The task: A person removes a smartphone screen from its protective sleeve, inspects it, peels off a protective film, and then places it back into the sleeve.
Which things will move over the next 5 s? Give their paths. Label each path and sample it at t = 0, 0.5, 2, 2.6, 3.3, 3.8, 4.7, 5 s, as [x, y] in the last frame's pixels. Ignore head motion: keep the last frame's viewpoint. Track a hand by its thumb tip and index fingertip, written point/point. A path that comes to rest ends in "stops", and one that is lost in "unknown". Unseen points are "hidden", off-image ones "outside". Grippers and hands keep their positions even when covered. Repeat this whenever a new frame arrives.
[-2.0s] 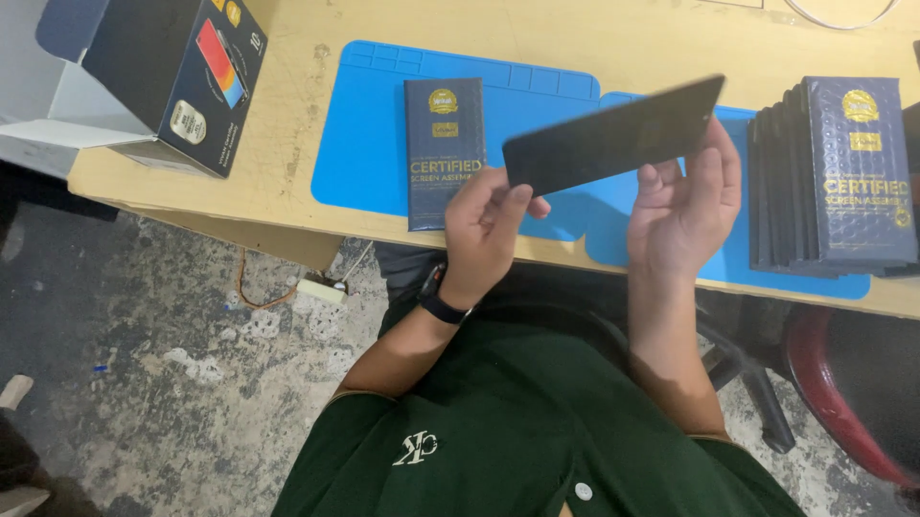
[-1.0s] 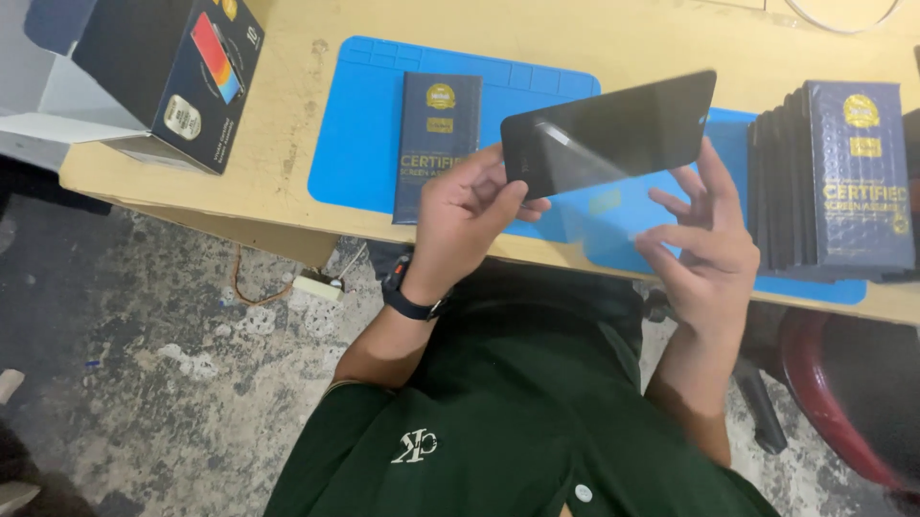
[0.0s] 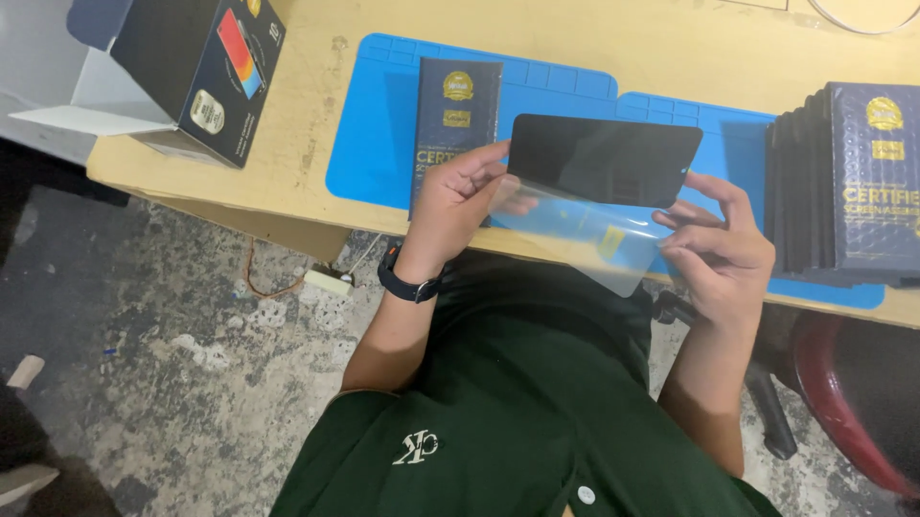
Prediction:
black smartphone screen: [602, 161] [601, 162] [606, 165] [610, 173] [605, 179] [606, 181] [601, 162] [603, 164]
clear protective film with gold label: [585, 231] [585, 226] [588, 226] [579, 251] [573, 255] [572, 256] [587, 226] [602, 212]
left hand: [511, 184]/[511, 140] [515, 179]/[522, 141] [516, 182]/[524, 146] [519, 181]/[529, 152] [522, 177]/[535, 145] [518, 179]/[531, 148] [512, 182]/[523, 155] [517, 185]/[530, 155]
right hand: [666, 241]/[665, 246] [668, 240]/[668, 241] [673, 240]/[675, 240] [659, 265]/[665, 267] [650, 272]/[657, 272] [651, 274]/[657, 274] [677, 239]/[675, 239] [689, 228]/[683, 233]

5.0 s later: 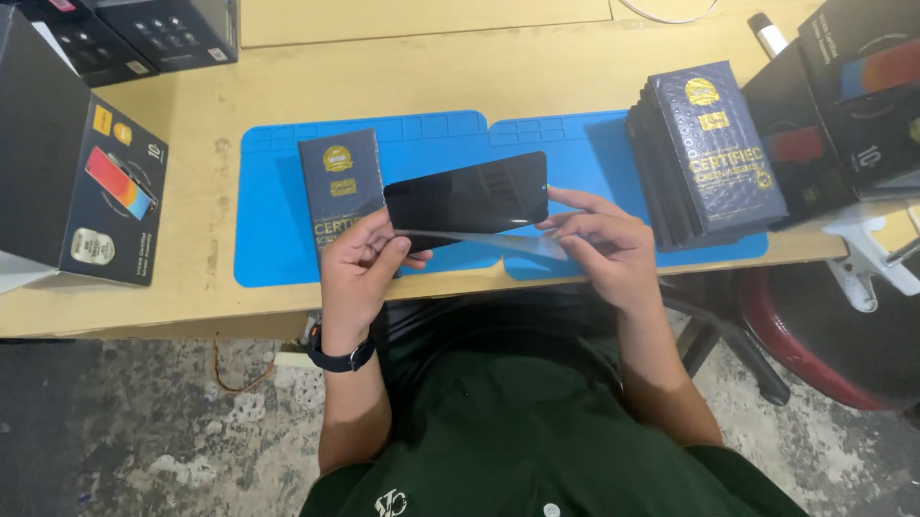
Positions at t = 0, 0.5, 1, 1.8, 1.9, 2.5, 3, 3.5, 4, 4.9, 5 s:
black smartphone screen: [467, 200] [462, 202] [464, 204] [470, 208] [470, 208] [472, 218] [470, 221] [476, 232] [481, 237] [485, 253] [485, 253]
clear protective film with gold label: [482, 241] [479, 242] [475, 242] [474, 212] [474, 211] [474, 219] [471, 222] [476, 231] [482, 234] stops
left hand: [398, 239]/[403, 209] [399, 242]/[401, 211] [399, 241]/[402, 210] [402, 243]/[406, 213] [401, 243]/[404, 213] [397, 246]/[402, 215] [394, 249]/[399, 216] [387, 238]/[397, 236] [398, 241]/[411, 231] [400, 235]/[418, 244] [398, 235]/[417, 243]

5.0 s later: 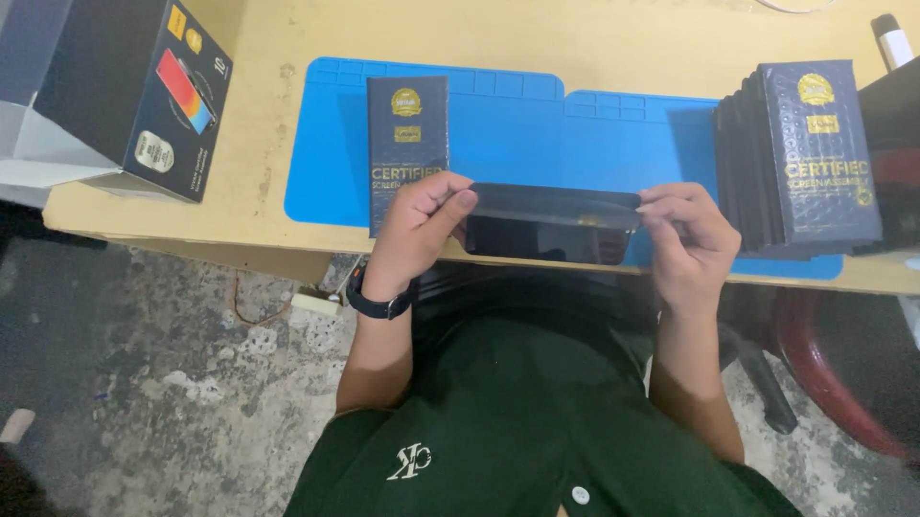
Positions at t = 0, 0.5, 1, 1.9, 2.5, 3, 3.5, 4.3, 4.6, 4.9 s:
black smartphone screen: [552, 224] [548, 223] [546, 215] [548, 218] [546, 218] [540, 212] [538, 193] [545, 171] [541, 164] [545, 149]
clear protective film with gold label: [555, 207] [553, 205] [549, 200] [558, 221] [557, 220] [555, 213] [541, 194] [545, 171] [541, 164] [545, 149]
left hand: [467, 188]/[484, 200] [459, 185]/[476, 198] [456, 182]/[474, 196] [472, 189]/[483, 201] [475, 189]/[483, 202] [468, 186]/[479, 200] [458, 185]/[470, 189] [466, 199]/[466, 187] stops
right hand: [647, 205]/[642, 211] [645, 213]/[643, 218] [643, 217]/[639, 222] [651, 217]/[647, 224] [649, 228]/[648, 241] [656, 225]/[653, 232] [661, 219]/[647, 222] [539, 278]/[545, 177] [624, 220]/[645, 143] [579, 223]/[576, 162]

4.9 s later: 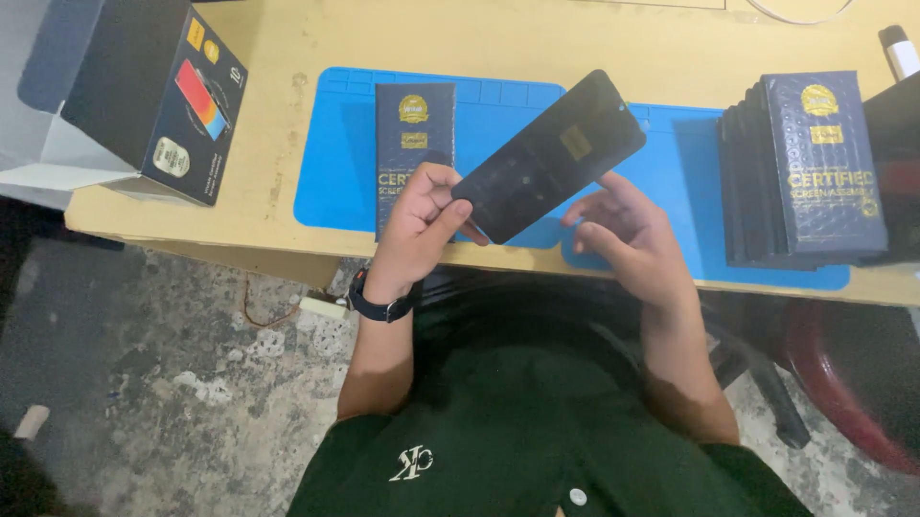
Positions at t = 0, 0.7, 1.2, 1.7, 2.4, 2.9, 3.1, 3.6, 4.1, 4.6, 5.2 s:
black smartphone screen: [549, 157] [570, 199] [562, 195] [565, 179] [580, 164] [568, 146] [538, 138] [563, 157] [603, 162] [618, 171] [631, 170]
clear protective film with gold label: [549, 157] [570, 199] [562, 195] [565, 179] [580, 164] hidden hidden hidden [603, 162] [618, 171] [631, 170]
left hand: [464, 203]/[467, 189] [499, 239]/[515, 210] [494, 232]/[505, 202] [494, 231]/[502, 200] [520, 239]/[518, 180] [549, 230]/[557, 160] [511, 202]/[524, 143] [533, 228]/[551, 168] [562, 242]/[582, 190] [533, 253]/[533, 197] [372, 223]/[391, 212]
right hand: [583, 230]/[581, 169] [644, 182]/[625, 161] [688, 182]/[611, 161] [605, 198]/[613, 145] [572, 227]/[558, 202] [574, 239]/[579, 171] [554, 244]/[557, 177] [566, 241]/[578, 173] [585, 225]/[562, 186] [616, 216]/[599, 184] [629, 213]/[614, 180]

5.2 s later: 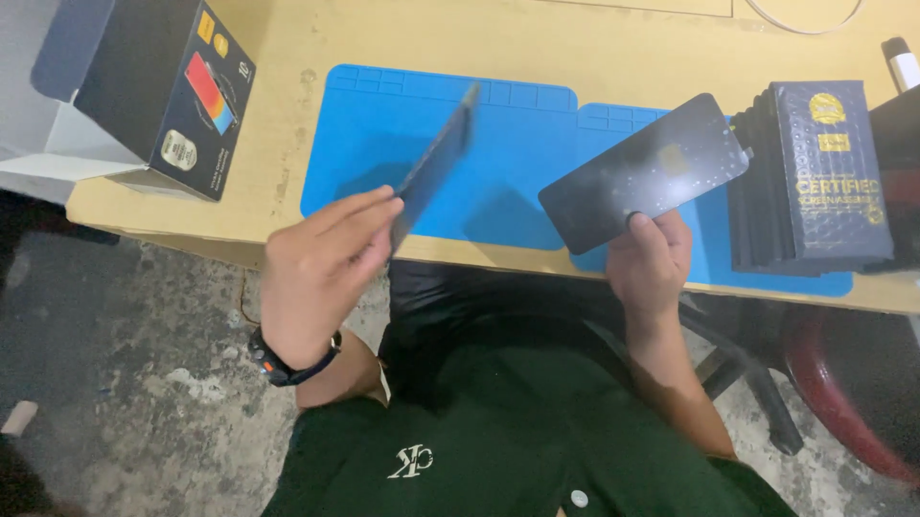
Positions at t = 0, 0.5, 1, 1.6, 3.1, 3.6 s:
black smartphone screen: [644, 174] [649, 172] [653, 170] [655, 170] [664, 172] [654, 172]
navy bubble sleeve with gold print: [434, 167] [480, 198] [468, 198] [469, 198] [476, 197] [480, 197]
clear protective film with gold label: [644, 174] [649, 172] [653, 170] [655, 170] [664, 172] [654, 172]
left hand: [388, 221]/[408, 210] [473, 191]/[492, 176] [519, 215]/[530, 196] [520, 219]/[548, 189] [589, 218]/[601, 160] [596, 230]/[574, 162]
right hand: [641, 216]/[626, 183] [647, 213]/[633, 178] [651, 212]/[640, 179] [655, 211]/[643, 175] [659, 213]/[651, 177] [651, 214]/[639, 179]

